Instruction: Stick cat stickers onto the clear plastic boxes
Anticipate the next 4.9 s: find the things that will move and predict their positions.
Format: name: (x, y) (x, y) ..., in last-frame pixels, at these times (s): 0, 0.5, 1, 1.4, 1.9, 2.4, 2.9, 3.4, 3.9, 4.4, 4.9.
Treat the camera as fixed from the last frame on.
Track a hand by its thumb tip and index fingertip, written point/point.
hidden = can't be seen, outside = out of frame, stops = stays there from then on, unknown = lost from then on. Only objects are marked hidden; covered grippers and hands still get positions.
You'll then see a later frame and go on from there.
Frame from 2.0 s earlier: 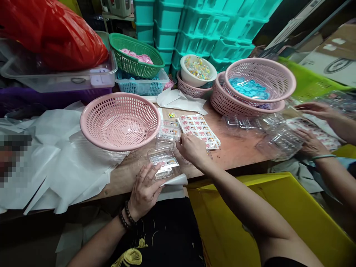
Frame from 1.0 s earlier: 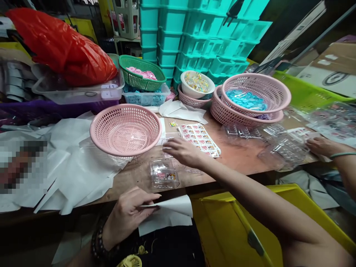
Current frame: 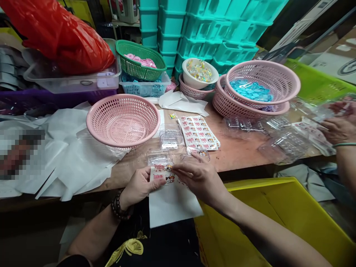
mostly used cat sticker sheet: (171, 197) (168, 199) (174, 180) (173, 175) (172, 177) (172, 177) (173, 177) (172, 179) (172, 180) (175, 173) (173, 177)
left hand: (166, 177)/(167, 176) (169, 188)/(162, 190) (166, 169)/(169, 173) (171, 170)/(173, 170) (171, 171)/(172, 171) (172, 171)/(174, 170) (172, 170)/(174, 169) (175, 167)/(175, 165) (176, 166)/(172, 163) (173, 164)/(174, 164) (173, 163)/(175, 163)
right hand: (173, 168)/(171, 169) (182, 205)/(172, 198) (180, 135)/(187, 138) (174, 136)/(182, 138) (171, 138)/(181, 139) (171, 139)/(181, 139) (171, 140)/(181, 140) (175, 143)/(180, 142) (177, 141)/(187, 143) (171, 144)/(176, 136) (168, 138)/(177, 135)

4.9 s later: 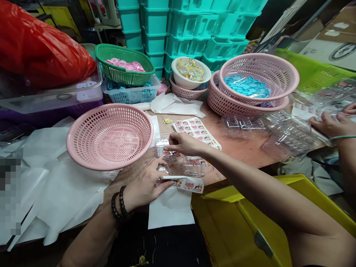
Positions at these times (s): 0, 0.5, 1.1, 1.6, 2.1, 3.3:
mostly used cat sticker sheet: (172, 199) (173, 201) (173, 202) (174, 202) (166, 229) (147, 245)
clear plastic box: (162, 168) (162, 168) (162, 168) (162, 168) (162, 168) (155, 185)
left hand: (171, 181)/(173, 180) (172, 182)/(173, 180) (171, 183)/(172, 183) (172, 183)/(173, 182) (145, 206)/(146, 209) (129, 203)/(140, 170)
right hand: (163, 149)/(173, 146) (163, 150)/(174, 147) (165, 156)/(173, 148) (172, 155)/(171, 149) (199, 163)/(195, 162) (164, 181)/(161, 161)

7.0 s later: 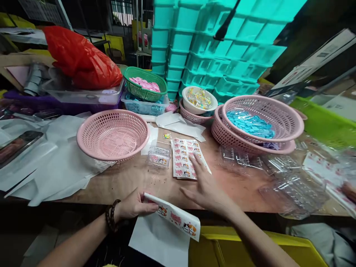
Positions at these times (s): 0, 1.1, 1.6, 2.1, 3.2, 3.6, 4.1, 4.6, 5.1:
mostly used cat sticker sheet: (164, 230) (178, 222) (189, 217) (182, 225) (145, 227) (154, 230) (134, 235) (124, 227) (122, 243)
clear plastic box: (251, 161) (251, 161) (251, 161) (251, 161) (249, 167) (246, 170) (169, 169) (139, 174) (139, 174)
left hand: (159, 208)/(154, 209) (175, 197)/(171, 202) (185, 193)/(179, 198) (178, 201)/(173, 206) (146, 203)/(145, 205) (151, 201)/(148, 203) (135, 213)/(135, 213) (131, 208)/(129, 213) (135, 211)/(129, 214)

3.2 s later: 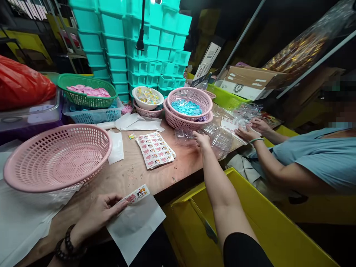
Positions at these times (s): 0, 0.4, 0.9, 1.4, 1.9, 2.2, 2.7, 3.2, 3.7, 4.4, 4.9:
mostly used cat sticker sheet: (135, 222) (143, 220) (126, 235) (109, 237) (112, 251) (119, 240) (123, 214) (130, 209) (130, 213) (130, 213) (122, 211)
clear plastic box: (195, 138) (193, 141) (140, 163) (109, 176) (109, 176) (109, 176) (114, 179) (123, 176) (121, 180) (126, 178) (130, 165)
left hand: (129, 202)/(130, 205) (132, 197)/(132, 202) (121, 216)/(122, 218) (115, 214)/(115, 221) (120, 214)/(115, 222) (120, 210)/(118, 214) (121, 198)/(123, 195) (123, 186)/(129, 182) (122, 189)/(128, 189) (121, 189)/(127, 190) (116, 191)/(116, 187)
right hand: (191, 131)/(194, 133) (188, 138)/(187, 140) (145, 171)/(142, 170) (131, 197)/(127, 185) (136, 206)/(130, 211) (141, 156)/(140, 149) (138, 175)/(128, 166) (133, 167)/(138, 166) (123, 178)/(133, 177) (129, 177)/(136, 162) (132, 159)/(135, 151)

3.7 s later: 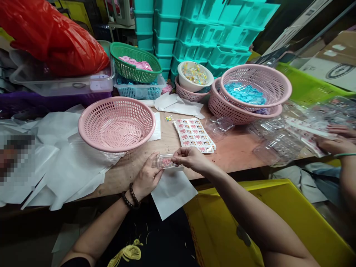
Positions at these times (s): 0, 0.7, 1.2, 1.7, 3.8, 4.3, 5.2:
mostly used cat sticker sheet: (172, 193) (171, 192) (163, 187) (165, 195) (37, 129) stops
clear plastic box: (169, 161) (168, 160) (169, 148) (168, 138) stops
clear plastic box: (220, 125) (220, 125) (220, 125) (220, 125) (224, 130) (184, 144) (161, 163)
left hand: (161, 169)/(165, 169) (160, 168)/(164, 170) (156, 169)/(156, 164) (164, 174)/(159, 167) (135, 156)/(127, 142) (186, 146)/(189, 144) (159, 164)/(157, 166)
right hand: (168, 159)/(175, 160) (170, 159)/(177, 146) (172, 142)/(175, 135) (170, 173)/(171, 169) (227, 135)/(249, 127) (188, 168)/(209, 152) (175, 167)/(176, 168)

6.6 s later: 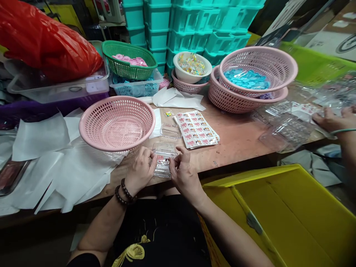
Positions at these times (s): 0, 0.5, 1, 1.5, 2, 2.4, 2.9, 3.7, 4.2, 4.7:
clear plastic box: (164, 160) (164, 160) (164, 160) (164, 161) (167, 160) (168, 157) (170, 151) (166, 161) stops
full cat sticker sheet: (196, 129) (196, 129) (196, 129) (196, 129) (196, 129) (196, 129) (196, 129) (197, 127) (202, 199) (174, 222)
left hand: (155, 155)/(154, 160) (154, 156)/(154, 161) (155, 156)/(151, 159) (158, 156)/(154, 143) (165, 161)/(161, 145) (170, 166)/(165, 150) (172, 166)/(168, 160) (181, 202)/(179, 211) (195, 181)/(200, 175) (174, 209)/(177, 188)
right hand: (172, 159)/(174, 145) (172, 159)/(174, 144) (172, 157)/(175, 147) (170, 156)/(172, 153) (176, 162)/(176, 154) (176, 159)/(178, 156) (175, 159)/(171, 138) (194, 144)/(192, 142) (212, 208)/(211, 189) (183, 208)/(185, 202)

